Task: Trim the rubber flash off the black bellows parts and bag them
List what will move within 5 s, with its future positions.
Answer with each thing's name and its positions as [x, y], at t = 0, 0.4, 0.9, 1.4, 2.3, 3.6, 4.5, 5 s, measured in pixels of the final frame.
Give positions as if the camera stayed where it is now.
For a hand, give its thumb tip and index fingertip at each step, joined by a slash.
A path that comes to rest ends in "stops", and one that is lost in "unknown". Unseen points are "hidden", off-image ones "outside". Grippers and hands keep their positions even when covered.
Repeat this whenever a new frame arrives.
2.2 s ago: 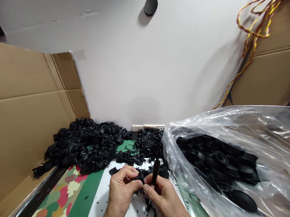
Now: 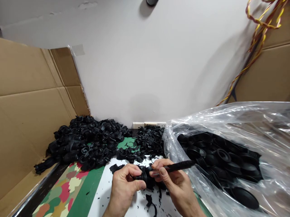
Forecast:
black-handled tweezers: [171, 168] [163, 169] [149, 175] [155, 170] [164, 167] [155, 170] [159, 170] [160, 170]
black rubber bellows: [142, 175] [144, 175] [139, 175] [138, 171] [148, 174] [142, 174] [143, 177] [143, 177]
left hand: [146, 182]/[140, 177] [146, 181]/[139, 176] [138, 164]/[139, 174] [140, 177]/[135, 168] [142, 180]/[148, 179] [148, 183]/[142, 171] [147, 185]/[145, 170] [146, 181]/[145, 173]
right hand: [159, 166]/[155, 169] [153, 170]/[152, 176] [144, 179]/[144, 187] [147, 171]/[147, 178] [152, 173]/[153, 178] [145, 175]/[147, 180] [148, 174]/[153, 184] [148, 174]/[153, 185]

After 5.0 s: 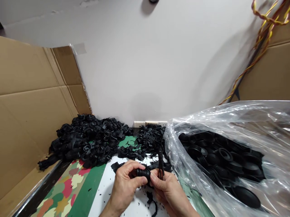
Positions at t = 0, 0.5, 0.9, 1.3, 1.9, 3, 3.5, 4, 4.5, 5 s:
black-handled tweezers: [161, 168] [158, 168] [172, 162] [175, 169] [168, 170] [171, 167] [169, 171] [167, 172] [175, 161] [162, 165]
black rubber bellows: [144, 174] [140, 176] [139, 176] [140, 177] [140, 178] [139, 176] [138, 177] [139, 178] [139, 178] [141, 176]
left hand: [147, 178]/[146, 170] [146, 176]/[146, 176] [145, 175]/[145, 177] [144, 176]/[145, 179] [145, 178]/[147, 181] [145, 176]/[146, 177] [144, 177]/[145, 180] [145, 178]/[146, 183] [147, 178]/[146, 178] [144, 176]/[144, 176]
right hand: [149, 171]/[154, 182] [147, 170]/[154, 183] [166, 161]/[158, 164] [157, 171]/[155, 170] [152, 173]/[152, 174] [157, 168]/[155, 171] [152, 173]/[151, 172] [150, 173]/[150, 178] [161, 161]/[160, 166] [150, 168]/[154, 180]

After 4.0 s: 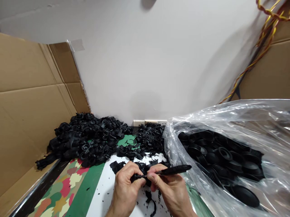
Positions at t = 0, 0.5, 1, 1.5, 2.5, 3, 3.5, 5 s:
black-handled tweezers: [166, 172] [174, 160] [161, 165] [158, 166] [167, 161] [246, 154] [187, 153] [164, 149]
black rubber bellows: [138, 178] [137, 177] [139, 175] [141, 174] [148, 168] hidden hidden hidden
black rubber bellows: hidden hidden hidden hidden hidden hidden [137, 154] [134, 166]
ragged black rubber sheet: hidden hidden hidden hidden hidden [160, 176] [140, 167] [144, 176]
left hand: [143, 178]/[144, 182] [146, 178]/[145, 178] [142, 176]/[142, 175] [143, 179]/[145, 170] [144, 172]/[139, 159] [155, 167]/[159, 171] [138, 149]/[138, 158] [134, 162]/[134, 170]
right hand: [148, 173]/[149, 177] [160, 160]/[159, 165] [148, 168]/[152, 180] [145, 171]/[150, 181] [157, 164]/[160, 169] [219, 148]/[210, 149] [173, 152]/[162, 149] [152, 147]/[152, 158]

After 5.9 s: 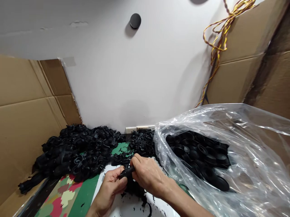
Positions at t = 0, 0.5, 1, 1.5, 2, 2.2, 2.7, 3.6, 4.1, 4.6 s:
black-handled tweezers: [130, 171] [151, 154] [154, 160] [143, 167] [152, 150] [148, 151] [147, 160] [138, 163] [146, 158] [151, 160]
black rubber bellows: [126, 180] [130, 183] [128, 175] [132, 178] [134, 177] [131, 171] [124, 169] [128, 173] [125, 173] [119, 170]
ragged black rubber sheet: [135, 188] [138, 194] [137, 182] [138, 190] [130, 187] [127, 184] [128, 178] [129, 185] [138, 184] [139, 185]
left hand: [130, 177]/[125, 184] [126, 186]/[129, 185] [129, 172]/[127, 176] [136, 177]/[136, 183] [136, 179]/[136, 181] [133, 175]/[133, 173] [122, 165]/[120, 163] [130, 167]/[128, 171] [124, 169]/[124, 165] [114, 164]/[125, 165]
right hand: [137, 170]/[134, 171] [144, 152]/[149, 162] [144, 159]/[142, 163] [138, 167]/[142, 174] [145, 148]/[147, 153] [143, 151]/[147, 157] [140, 160]/[141, 161] [134, 167]/[136, 169] [139, 157]/[143, 162] [141, 159]/[140, 162]

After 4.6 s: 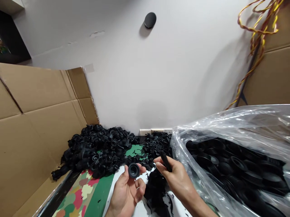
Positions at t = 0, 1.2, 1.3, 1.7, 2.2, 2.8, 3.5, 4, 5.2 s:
black-handled tweezers: [167, 165] [162, 175] [162, 174] [156, 180] [149, 189] [170, 165] [164, 177] [164, 176] [160, 186]
black rubber bellows: [133, 171] [147, 180] [146, 178] [144, 179] [145, 181] [142, 178] [143, 178] [145, 181] [144, 180]
left hand: [128, 164]/[139, 166] [147, 176]/[145, 185] [144, 173]/[143, 186] [142, 172]/[144, 186] [147, 187]/[143, 191] [140, 173]/[140, 187] [140, 172]/[140, 187] [142, 175]/[141, 190] [143, 175]/[142, 190]
right hand: [156, 162]/[156, 165] [152, 176]/[152, 179] [152, 174]/[151, 175] [150, 177]/[152, 189] [153, 187]/[149, 189] [160, 164]/[158, 168] [151, 176]/[151, 176] [150, 176]/[151, 178] [149, 181]/[148, 185]

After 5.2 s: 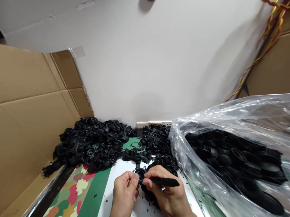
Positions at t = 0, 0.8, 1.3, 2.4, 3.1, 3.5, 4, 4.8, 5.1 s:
black-handled tweezers: [159, 181] [171, 162] [158, 174] [157, 176] stops
left hand: [140, 170]/[139, 185] [140, 171]/[136, 184] [138, 170]/[138, 185] [142, 176]/[144, 180] [144, 177]/[143, 177] [144, 178]/[145, 177] [145, 175]/[142, 169] [142, 176]/[145, 173] [142, 171]/[140, 166]
right hand: [146, 177]/[145, 181] [163, 156]/[161, 167] [146, 169]/[149, 178] [147, 172]/[150, 182] [146, 172]/[150, 185] [146, 172]/[150, 184] [150, 170]/[154, 184] [148, 172]/[150, 182] [148, 172]/[151, 183]

